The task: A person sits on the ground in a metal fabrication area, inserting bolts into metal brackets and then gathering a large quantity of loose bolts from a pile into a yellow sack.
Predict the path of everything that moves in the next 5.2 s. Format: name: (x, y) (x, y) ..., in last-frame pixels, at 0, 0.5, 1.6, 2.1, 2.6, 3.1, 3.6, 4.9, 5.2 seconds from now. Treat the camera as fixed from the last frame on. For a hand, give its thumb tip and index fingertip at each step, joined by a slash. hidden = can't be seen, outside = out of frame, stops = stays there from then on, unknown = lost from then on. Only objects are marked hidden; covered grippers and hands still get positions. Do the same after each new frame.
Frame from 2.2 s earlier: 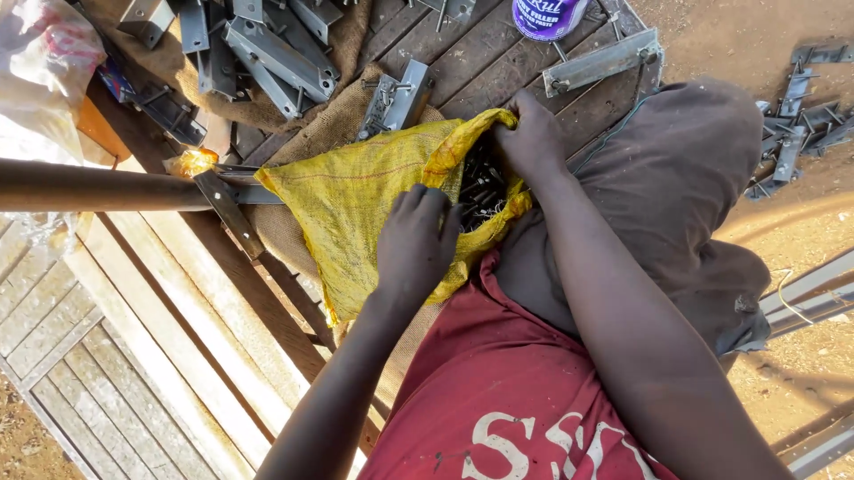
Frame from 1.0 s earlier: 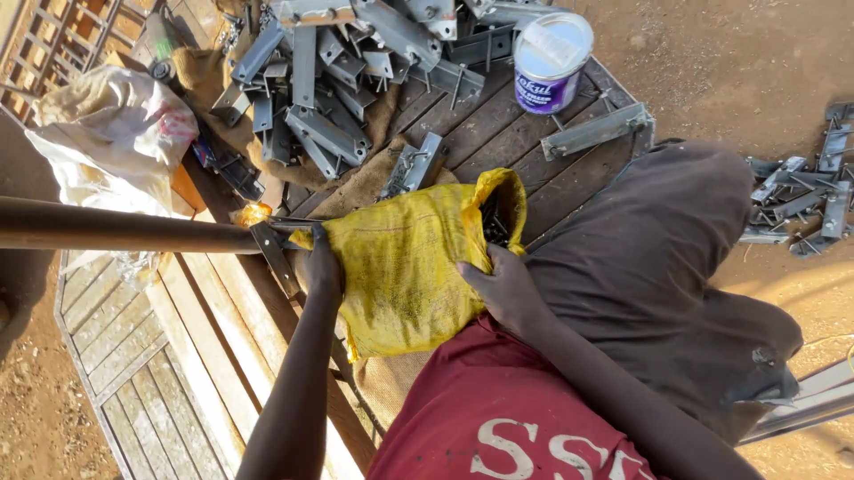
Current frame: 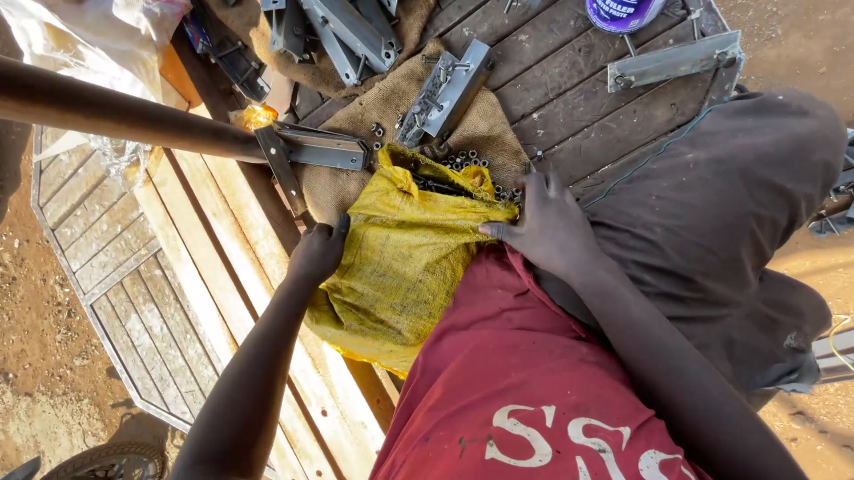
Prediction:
heap of dark steel bolts: (438, 184) (421, 191) (435, 166) (432, 164) (450, 148) (434, 156) (434, 169) (432, 164) (447, 158)
left hand: (342, 221)/(330, 244) (332, 216)/(324, 252) (360, 221)/(354, 247) (347, 215)/(354, 242) (354, 225)/(354, 243) (366, 209)/(356, 227) (371, 218)/(355, 238) (357, 188)/(349, 215) (359, 194)/(364, 223)
right hand: (479, 227)/(514, 198) (465, 251)/(491, 222) (455, 245)/(476, 220) (447, 192)/(468, 213) (478, 199)/(487, 223) (470, 226)/(486, 217) (455, 204)/(483, 220) (470, 200)/(488, 182) (480, 189)/(485, 205)

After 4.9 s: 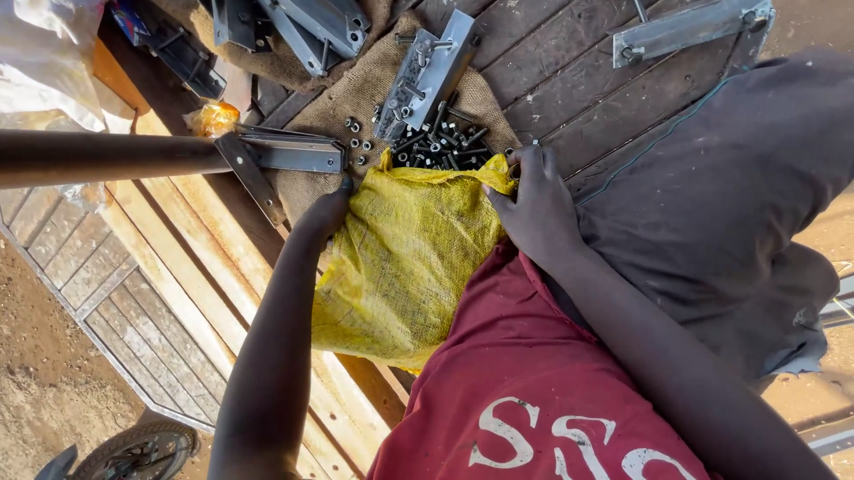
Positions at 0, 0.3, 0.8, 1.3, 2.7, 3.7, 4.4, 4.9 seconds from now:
yellow woven sack: (407, 260) (423, 258) (418, 279) (399, 278) (418, 261) (429, 243) (420, 245) (420, 257)
heap of dark steel bolts: (440, 144) (450, 138) (450, 152) (449, 156) (460, 144) (461, 120) (461, 120) (444, 137)
left hand: (357, 176)/(352, 204) (362, 191)/(370, 217) (351, 192)/(363, 201) (411, 177)/(378, 176) (391, 213)/(357, 211) (364, 202)/(353, 223) (386, 162)/(362, 179) (337, 195)/(361, 199)
right hand: (489, 188)/(509, 164) (502, 180)/(508, 196) (510, 226)/(540, 246) (477, 263)/(507, 261) (462, 211)/(505, 194) (498, 152)/(515, 174) (495, 171)/(509, 169) (501, 170)/(488, 186)

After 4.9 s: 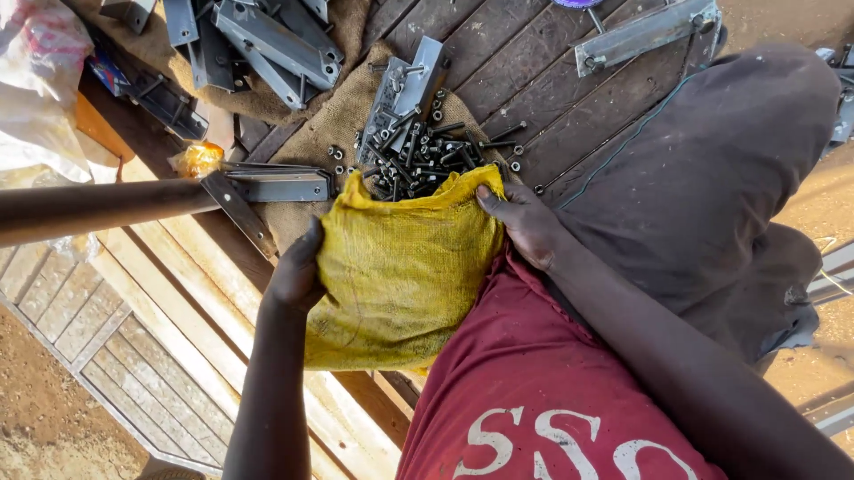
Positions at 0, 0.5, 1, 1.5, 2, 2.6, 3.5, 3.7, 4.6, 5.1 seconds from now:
yellow woven sack: (400, 273) (395, 261) (400, 282) (287, 425) (220, 325) (248, 310) stops
grey metal angle bracket with bolts: (418, 84) (418, 84) (418, 84) (418, 84) (418, 84) (418, 84) (418, 84) (439, 65) (451, 120) (461, 125)
heap of dark steel bolts: (420, 157) (425, 142) (426, 159) (437, 174) stops
left hand: (318, 217)/(342, 220) (315, 215)/(323, 200) (331, 212)/(351, 214) (147, 280)/(189, 301) (99, 252)/(127, 252) (108, 197)/(101, 208) (418, 35)/(409, 41) (451, 52)/(438, 37) (432, 41)/(413, 49) (450, 104)/(462, 119)
right hand: (473, 186)/(463, 202) (471, 206)/(477, 190) (480, 184)/(465, 181) (379, 422)/(391, 416) outside/(349, 460) (460, 227)/(459, 226) (477, 215)/(475, 211) (485, 216)/(481, 212) (482, 188)/(483, 144) (469, 173)/(477, 140)

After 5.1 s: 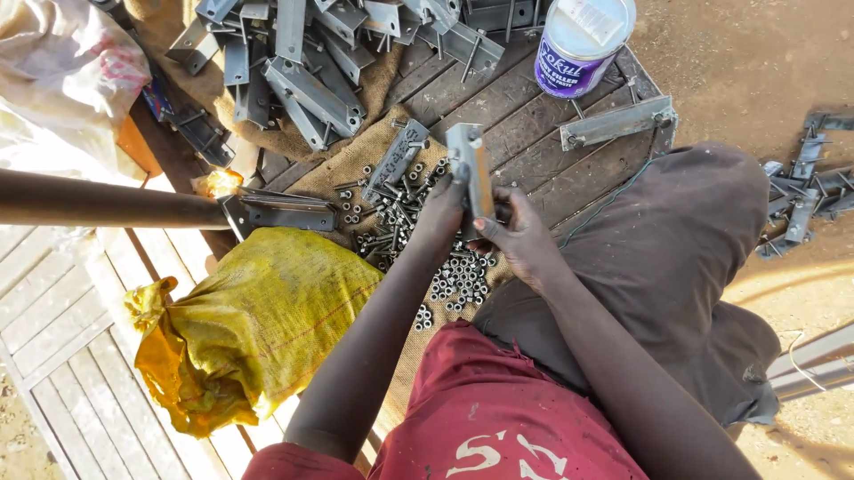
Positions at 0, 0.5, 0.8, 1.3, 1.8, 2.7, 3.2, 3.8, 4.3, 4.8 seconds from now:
grey metal angle bracket with bolts: (471, 180) (376, 198) (389, 184) (418, 174) (369, 184) (386, 200) (402, 196) (414, 207) (414, 214) (434, 227)
left hand: (463, 163)/(471, 177) (348, 175)/(378, 189) (355, 157)/(389, 184) (390, 140)/(448, 133) (331, 147)/(374, 164) (350, 147)/(391, 164) (361, 145)/(405, 163) (380, 152)/(422, 167) (392, 170)/(419, 180) (418, 182)/(434, 193)
right hand: (475, 220)/(484, 194) (474, 249)/(471, 229) (470, 258)/(470, 246) (479, 243)/(481, 224) (460, 256)/(454, 262) (476, 242)/(456, 249) (466, 278)/(454, 294) (470, 270)/(466, 283) (454, 239)/(450, 234) (465, 196)/(467, 178)

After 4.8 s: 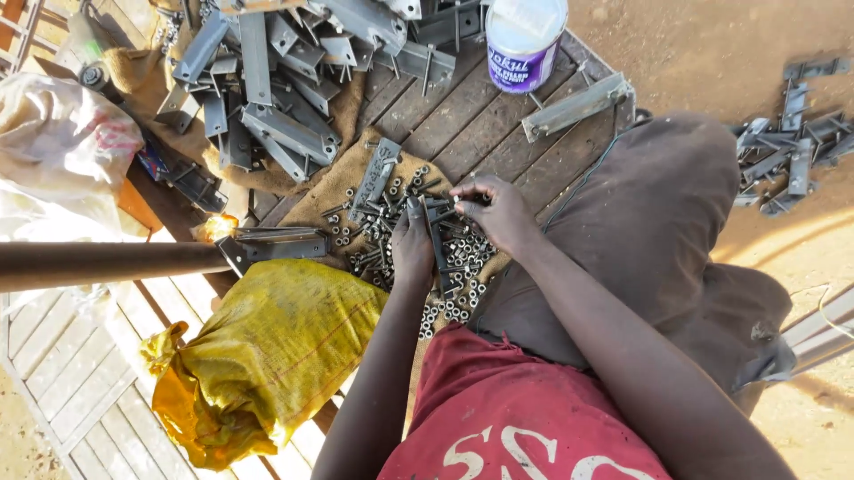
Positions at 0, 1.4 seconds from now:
grey metal angle bracket with bolts: (434, 244) (456, 228)
small steel nut: (456, 200) (483, 198)
left hand: (411, 204)/(429, 212) (446, 193)/(461, 206)
right hand: (456, 210)/(454, 193) (484, 183)/(482, 214)

